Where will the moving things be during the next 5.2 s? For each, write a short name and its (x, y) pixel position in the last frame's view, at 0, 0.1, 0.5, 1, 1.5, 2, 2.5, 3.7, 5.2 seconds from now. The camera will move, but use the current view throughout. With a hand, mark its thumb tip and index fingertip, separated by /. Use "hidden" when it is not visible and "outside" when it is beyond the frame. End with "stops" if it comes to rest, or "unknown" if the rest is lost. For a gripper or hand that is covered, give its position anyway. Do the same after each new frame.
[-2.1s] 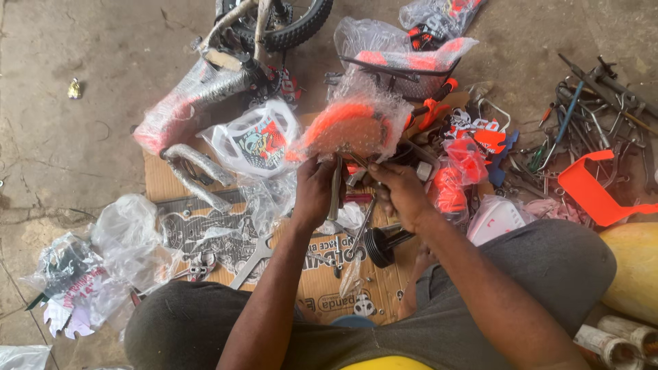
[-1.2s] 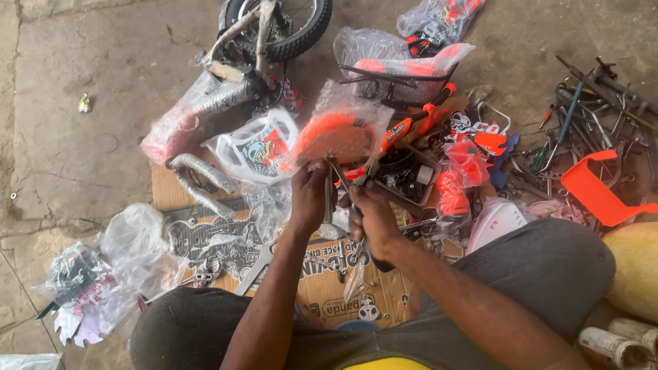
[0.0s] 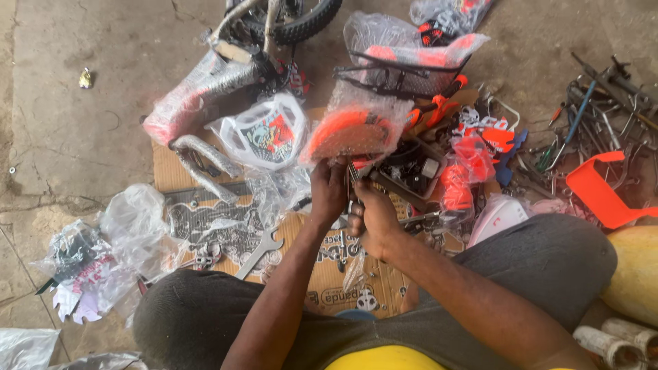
orange bicycle saddle in bubble wrap with seat post: (350, 134) (350, 131) (351, 123) (345, 134) (272, 110) (347, 132) (338, 152) (419, 101) (324, 105)
white backrest with black tube in plastic bag: (263, 134) (263, 134) (263, 134) (263, 134) (263, 134) (263, 134) (263, 134) (302, 223) (226, 195)
metal socket wrench: (355, 183) (357, 181) (378, 162) (351, 182) (370, 219) (371, 225) stops
left hand: (342, 157)/(345, 159) (340, 155)/(345, 151) (338, 150)/(349, 158) (332, 163)/(338, 159) (272, 137)/(281, 141) (327, 156)/(340, 163) (338, 189)/(334, 187) (345, 201)/(323, 190) (311, 157)/(298, 149)
right hand: (358, 186)/(357, 193) (362, 182)/(360, 194) (387, 164)/(379, 171) (356, 182)/(351, 190) (377, 187)/(384, 185) (374, 182)/(373, 158) (365, 164)/(373, 150) (443, 119)/(447, 102) (384, 117)/(367, 100)

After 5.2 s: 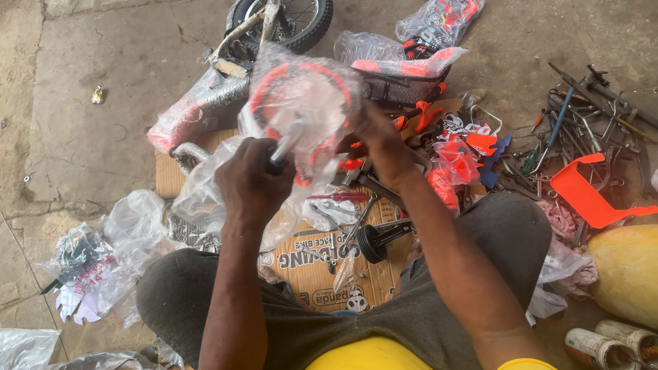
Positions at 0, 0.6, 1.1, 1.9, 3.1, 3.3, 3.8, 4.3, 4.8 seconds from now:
orange bicycle saddle in bubble wrap with seat post: (302, 106) (273, 96) (375, 128) (363, 135) (320, 138) (314, 143) (318, 151) (302, 141) (301, 119)
white backrest with black tube in plastic bag: (216, 190) (272, 180) (319, 179) (377, 96) (284, 101) (270, 109) (270, 114) (233, 114) (222, 101)
left hand: (291, 153)/(279, 145) (248, 147)/(234, 146) (367, 173)/(351, 158) (350, 183)/(384, 212) (309, 167)/(320, 162) (311, 172)/(318, 164) (308, 172)/(320, 173) (308, 169)/(316, 169) (308, 152)/(310, 156)
right hand: (355, 115)/(344, 103) (343, 146)/(342, 106) (378, 167)/(392, 129) (408, 144)/(393, 121) (361, 159)/(348, 140) (359, 159)/(345, 139) (358, 174)/(353, 150) (342, 181)/(336, 147) (327, 153)/(338, 125)

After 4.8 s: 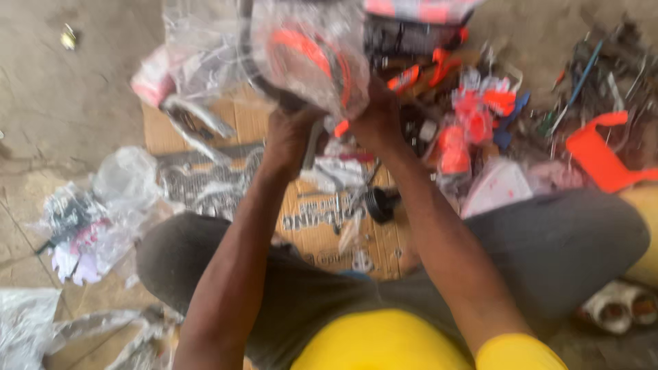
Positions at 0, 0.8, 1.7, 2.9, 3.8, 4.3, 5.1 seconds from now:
orange bicycle saddle in bubble wrap with seat post: (311, 64) (314, 93) (304, 96) (308, 89) (319, 89) (314, 91) (318, 117)
white backrest with black tube in plastic bag: (221, 36) (222, 57) (232, 51) (237, 16) (267, 15) (241, 21) (283, 61)
left hand: (321, 103)/(323, 108) (320, 118)/(319, 114) (306, 122)/(311, 126) (301, 121)/(304, 127) (315, 126)/(320, 128) (314, 128)/(320, 122) (316, 142)/(325, 147)
right hand: (339, 105)/(352, 73) (343, 106)/(360, 83) (333, 139)/(338, 99) (336, 117)/(340, 94) (352, 109)/(350, 88) (358, 109)/(355, 81) (355, 140)/(344, 115)

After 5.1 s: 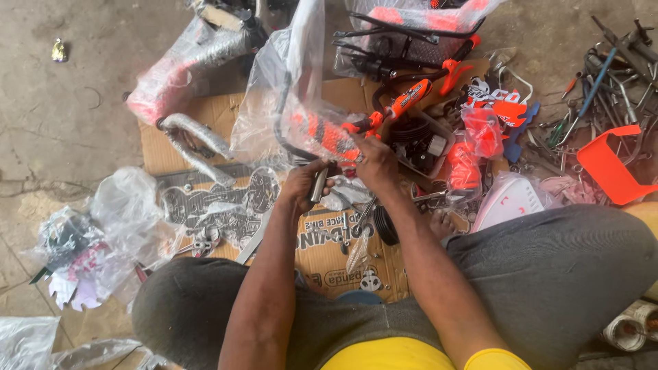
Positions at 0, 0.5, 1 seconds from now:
orange bicycle saddle in bubble wrap with seat post: (325, 135) (321, 121) (319, 112)
white backrest with black tube in plastic bag: (288, 77) (258, 75) (240, 80)
left hand: (323, 160)/(332, 165) (320, 149)/(319, 148) (317, 137)/(322, 140)
right hand: (364, 158)/(352, 133) (347, 155)/(354, 120) (346, 216)/(344, 217)

